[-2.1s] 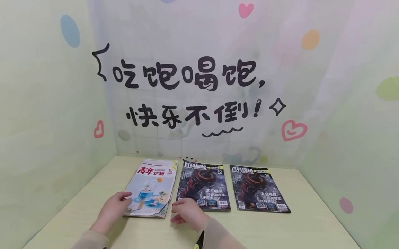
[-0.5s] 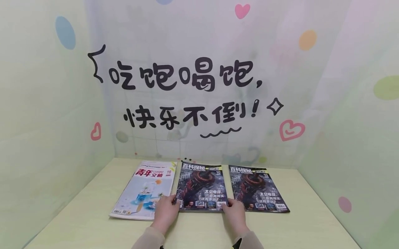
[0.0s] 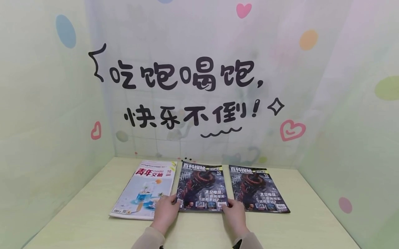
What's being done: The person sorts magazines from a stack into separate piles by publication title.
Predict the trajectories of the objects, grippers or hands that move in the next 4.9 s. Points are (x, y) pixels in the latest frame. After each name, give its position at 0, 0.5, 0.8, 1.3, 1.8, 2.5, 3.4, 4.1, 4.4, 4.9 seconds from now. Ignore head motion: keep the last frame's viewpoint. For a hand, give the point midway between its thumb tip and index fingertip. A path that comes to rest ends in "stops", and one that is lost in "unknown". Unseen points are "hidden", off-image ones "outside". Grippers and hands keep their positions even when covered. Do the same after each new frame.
dark science magazine: (201, 186) (202, 188) (202, 189) (202, 189) (202, 189) (204, 189) (206, 187) (234, 187) (250, 189) (256, 194)
left hand: (171, 197) (172, 197) (172, 199) (172, 200) (172, 201) (173, 201) (175, 199) (204, 198) (218, 199) (231, 209)
right hand: (218, 201) (219, 203) (219, 203) (221, 203) (221, 204) (222, 205) (225, 203) (253, 204) (269, 207) (280, 210)

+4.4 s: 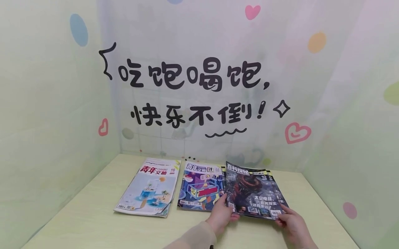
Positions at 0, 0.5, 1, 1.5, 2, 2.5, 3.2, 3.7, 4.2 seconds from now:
dark science magazine: (253, 190) (259, 195) stops
left hand: (222, 199) (234, 210) (237, 214) (236, 215) (219, 203) (195, 195) (175, 196) stops
right hand: (272, 208) (283, 212) (285, 214) (287, 211) (255, 201) (229, 199) (219, 202) stops

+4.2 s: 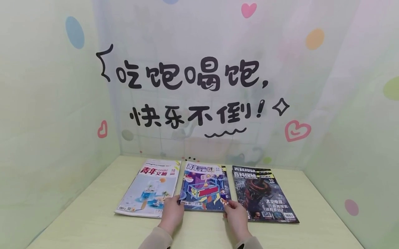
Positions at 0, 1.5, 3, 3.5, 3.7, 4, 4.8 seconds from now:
colorful purple cartoon magazine: (205, 186) (204, 186) (206, 192) (206, 190) (206, 189) (204, 187) (163, 183)
left hand: (174, 198) (175, 199) (176, 202) (178, 202) (178, 200) (174, 197) (133, 195)
right hand: (220, 202) (220, 204) (222, 206) (223, 206) (223, 205) (220, 203) (181, 197)

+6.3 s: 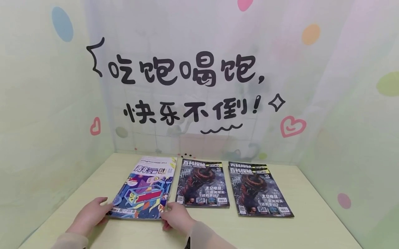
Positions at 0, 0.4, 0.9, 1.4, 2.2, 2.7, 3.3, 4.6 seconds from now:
left hand: (105, 200) (128, 191) (167, 191) (174, 195) stops
right hand: (157, 210) (172, 207) (204, 196) (218, 196) (218, 197) (219, 197) (220, 196) (223, 198)

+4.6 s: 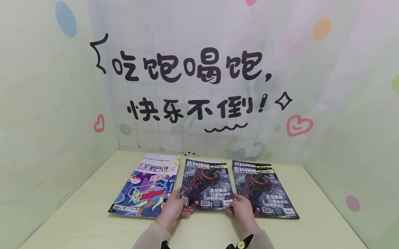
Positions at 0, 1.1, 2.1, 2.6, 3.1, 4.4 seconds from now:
dark science magazine: (207, 185) (215, 181) (261, 195) (266, 200) stops
left hand: (176, 193) (185, 194) (232, 211) (238, 216) (234, 214) (179, 191)
right hand: (226, 198) (237, 196) (286, 212) (289, 217) (295, 212) (220, 196)

